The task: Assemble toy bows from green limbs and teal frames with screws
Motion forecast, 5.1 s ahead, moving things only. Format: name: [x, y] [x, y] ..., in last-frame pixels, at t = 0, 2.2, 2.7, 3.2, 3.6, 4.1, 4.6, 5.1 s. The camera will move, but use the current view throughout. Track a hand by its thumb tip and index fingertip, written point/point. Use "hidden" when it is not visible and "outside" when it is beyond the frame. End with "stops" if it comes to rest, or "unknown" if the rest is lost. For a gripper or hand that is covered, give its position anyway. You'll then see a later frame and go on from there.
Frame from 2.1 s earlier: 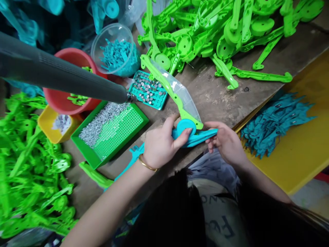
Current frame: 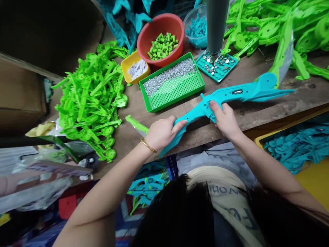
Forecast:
teal toy bow with green limbs: [208, 107] [198, 118] [199, 114] [198, 114] [199, 116] [199, 117] [209, 114] [207, 113]
gray electric screwdriver: [217, 19] [217, 19] [217, 19] [217, 19] [217, 19] [217, 19] [217, 19] outside
small teal battery cover: hidden hidden [233, 59] [217, 101] [218, 103] hidden hidden hidden
left hand: [187, 121]/[177, 125] [167, 125]/[167, 133] [168, 123]/[168, 129] [169, 123]/[168, 128] [169, 124]/[165, 131] [170, 126]/[166, 133] [178, 122]/[174, 131] [172, 116]/[173, 119]

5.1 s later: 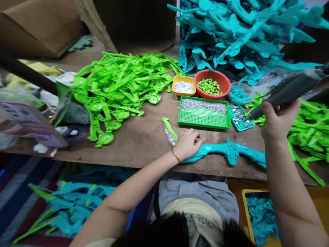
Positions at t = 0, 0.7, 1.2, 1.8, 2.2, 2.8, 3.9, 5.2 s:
teal toy bow with green limbs: [231, 151] [227, 154] [221, 149] [214, 149] [211, 148] [218, 142] stops
gray electric screwdriver: [285, 93] [215, 86] [208, 88] [179, 88] [175, 89] [212, 88] [203, 92] [207, 112]
left hand: [200, 138]/[195, 139] [171, 122]/[167, 120] [172, 124]/[171, 122] [174, 123]/[172, 122] [173, 123]/[171, 122] [174, 127]/[171, 125] [180, 133]/[174, 131] [185, 138]/[177, 134]
right hand: [264, 108]/[284, 97] [197, 87]/[201, 81] [191, 91]/[195, 91] [159, 96]/[164, 96] [160, 97]/[166, 98] [196, 90]/[199, 91] [179, 99]/[185, 98] [184, 122]/[191, 111]

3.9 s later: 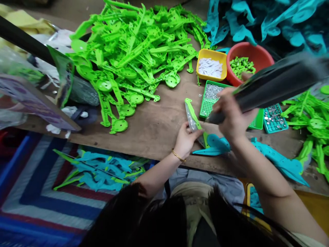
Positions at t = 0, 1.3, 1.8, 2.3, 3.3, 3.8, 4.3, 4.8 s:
teal toy bow with green limbs: [253, 148] [253, 147] [254, 145] [254, 144] [251, 145] [253, 143] [255, 147] [259, 153]
gray electric screwdriver: [270, 87] [275, 122] [297, 89] [273, 80] [280, 115] [271, 78] [264, 82] [299, 131]
left hand: [205, 129]/[195, 122] [211, 136]/[198, 127] [210, 137]/[198, 126] [210, 135]/[198, 126] [205, 132]/[198, 129] [204, 144]/[197, 145] [204, 144]/[195, 145] [203, 145]/[194, 141]
right hand: [224, 92]/[228, 88] [227, 126]/[239, 112] [256, 86]/[266, 83] [249, 77]/[249, 76] [246, 100]/[257, 88] [245, 77]/[246, 79] [243, 79]/[245, 79] [254, 122]/[264, 107]

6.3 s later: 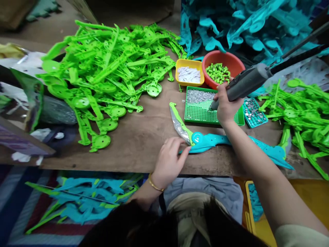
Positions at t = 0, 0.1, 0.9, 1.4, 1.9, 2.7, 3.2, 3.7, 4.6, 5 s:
teal toy bow with green limbs: [239, 142] [239, 143] [240, 143] [228, 141] [228, 139] [227, 140] [223, 140] [221, 140] stops
gray electric screwdriver: [243, 84] [243, 85] [255, 125] [245, 89] [285, 97] [266, 84] [270, 83] [267, 116] [251, 87] [248, 89]
left hand: [190, 148]/[187, 145] [203, 147]/[199, 140] [214, 145]/[206, 134] [209, 145]/[202, 135] [211, 142]/[204, 137] [213, 143]/[208, 136] [210, 142]/[207, 136] [226, 154]/[212, 130] [224, 157]/[211, 131] [224, 157]/[211, 131]
right hand: [221, 85]/[223, 87] [222, 83]/[225, 85] [219, 130]/[227, 118] [225, 84]/[225, 86] [239, 102]/[249, 91] [236, 86]/[237, 83] [240, 84]/[242, 80] [229, 119]/[239, 111] [228, 87]/[227, 87] [226, 87]/[226, 89]

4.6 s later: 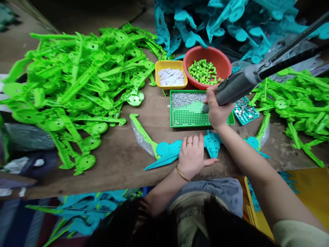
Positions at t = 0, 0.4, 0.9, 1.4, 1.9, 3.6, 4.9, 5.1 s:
gray electric screwdriver: [234, 87] [231, 89] [301, 147] [284, 158] [279, 107] [278, 149] [279, 136] [272, 131]
left hand: [217, 161]/[202, 135] [217, 160]/[201, 135] [219, 159]/[208, 132] [220, 156]/[207, 132] [207, 125]/[205, 127] [217, 156]/[210, 136] [217, 143]/[210, 135] [217, 144]/[210, 135]
right hand: [209, 90]/[210, 88] [207, 90]/[209, 91] [252, 142]/[265, 126] [241, 157]/[256, 141] [257, 105]/[261, 97] [245, 146]/[252, 131] [232, 137]/[241, 125] [230, 132]/[242, 120]

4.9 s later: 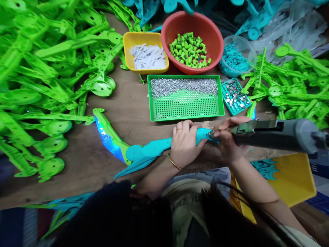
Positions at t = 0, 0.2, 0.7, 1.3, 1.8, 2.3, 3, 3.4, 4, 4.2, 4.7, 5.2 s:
teal toy bow with green limbs: [194, 137] [194, 137] [193, 137] [193, 137] [194, 136] [192, 137] [193, 137] [197, 137] [177, 137] stops
gray electric screwdriver: [270, 134] [263, 130] [251, 84] [286, 133] [279, 132] [277, 89] [291, 134] [284, 137] [263, 60] [243, 65] [328, 86] [302, 135]
left hand: [205, 138]/[198, 129] [205, 138]/[198, 129] [205, 139]/[198, 129] [206, 139]/[198, 128] [205, 139]/[198, 129] [205, 139]/[195, 129] [205, 139]/[197, 128] [214, 143]/[209, 127] [214, 155]/[213, 149] [223, 158]/[218, 163] [225, 147]/[219, 154] [227, 148]/[220, 153]
right hand: [218, 135]/[229, 121] [216, 129]/[230, 116] [211, 92]/[213, 92] [240, 133]/[251, 118] [227, 133]/[235, 120] [232, 93]/[235, 84] [261, 126]/[277, 111] [235, 135]/[246, 122] [228, 61]/[224, 62] [211, 67]/[211, 63] [270, 89]/[285, 73] [243, 134]/[256, 122]

